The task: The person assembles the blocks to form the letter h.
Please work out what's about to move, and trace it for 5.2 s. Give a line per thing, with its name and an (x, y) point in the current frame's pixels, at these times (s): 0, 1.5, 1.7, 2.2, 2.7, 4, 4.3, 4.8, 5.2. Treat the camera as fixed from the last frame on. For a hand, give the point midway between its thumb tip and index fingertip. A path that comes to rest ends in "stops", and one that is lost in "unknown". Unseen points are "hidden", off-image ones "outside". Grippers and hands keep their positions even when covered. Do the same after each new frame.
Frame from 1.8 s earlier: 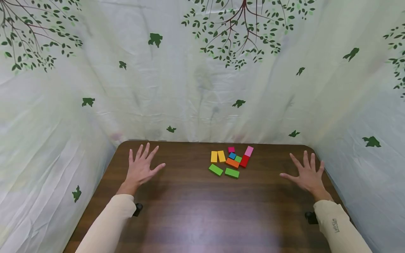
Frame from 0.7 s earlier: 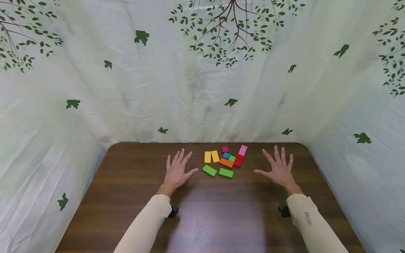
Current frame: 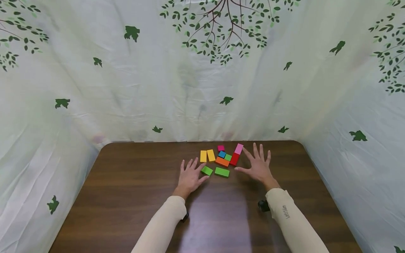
green rectangular block: (206, 171) (204, 170) (203, 171) (196, 174) (188, 178) (176, 188) (175, 192) (172, 199) (172, 202)
left hand: (201, 169) (202, 171) (201, 173) (196, 175) (187, 180) (172, 188) (171, 192) (168, 199) (167, 202)
right hand: (234, 158) (221, 159) (221, 160) (219, 161) (217, 163) (214, 166) (213, 168) stops

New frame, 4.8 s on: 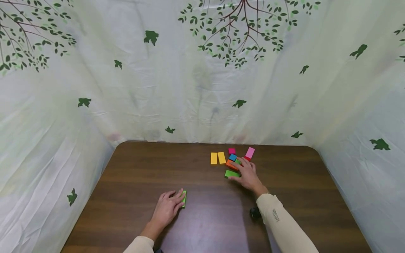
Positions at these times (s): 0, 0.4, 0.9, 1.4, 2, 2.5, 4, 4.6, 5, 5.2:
green rectangular block: (232, 174) (232, 174) (232, 174) (232, 175) (231, 174) (230, 175) (223, 173) (221, 172) (219, 172) (218, 171)
right hand: (223, 170) (222, 172) (222, 174) (222, 175) (222, 175) (221, 175) (212, 175) (211, 175) (208, 175) (208, 175)

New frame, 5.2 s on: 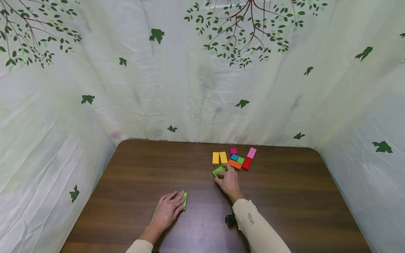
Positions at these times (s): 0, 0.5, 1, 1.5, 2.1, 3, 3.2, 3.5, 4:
green rectangular block: (220, 171) (212, 174) (204, 176) (199, 178) (193, 181) (187, 184) stops
right hand: (209, 175) (202, 178) (195, 181) (191, 183) (186, 184) (180, 186) stops

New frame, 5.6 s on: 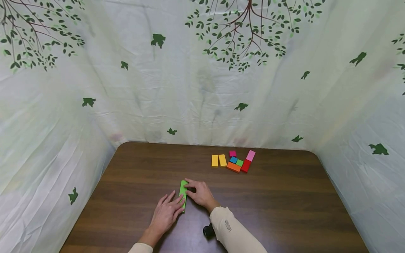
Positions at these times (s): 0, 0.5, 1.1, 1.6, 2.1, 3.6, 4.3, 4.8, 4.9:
yellow rectangular block: (215, 161) (215, 161) (215, 161) (215, 161) (214, 160) (206, 166) (200, 167) (197, 169) (196, 170)
right hand: (179, 188) (189, 181) (200, 172) (205, 164) (206, 164) (198, 170) (194, 171) (190, 173) (189, 174)

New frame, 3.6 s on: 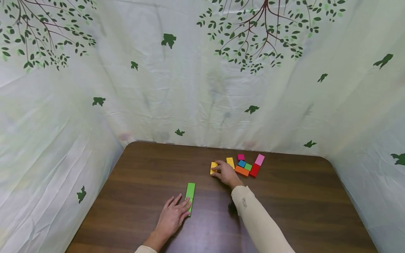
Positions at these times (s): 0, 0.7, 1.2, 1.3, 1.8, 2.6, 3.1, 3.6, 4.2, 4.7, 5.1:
yellow rectangular block: (214, 169) (207, 170) (204, 172) (203, 172) (199, 174) (193, 175) stops
right hand: (206, 172) (201, 173) (197, 176) (196, 176) (191, 178) (186, 178) (186, 178) (185, 179) (185, 179) (187, 176) (211, 167)

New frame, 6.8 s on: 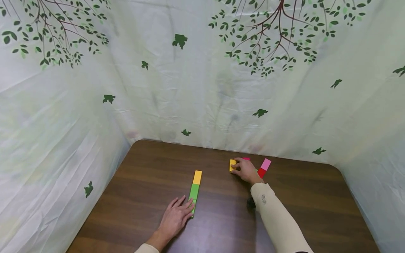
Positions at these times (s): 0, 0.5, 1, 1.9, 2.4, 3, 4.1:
yellow rectangular block: (233, 166) (221, 166) (215, 165) (205, 165) (201, 164) stops
right hand: (226, 169) (213, 169) (207, 168) (198, 167) (194, 167) (191, 170) (191, 170)

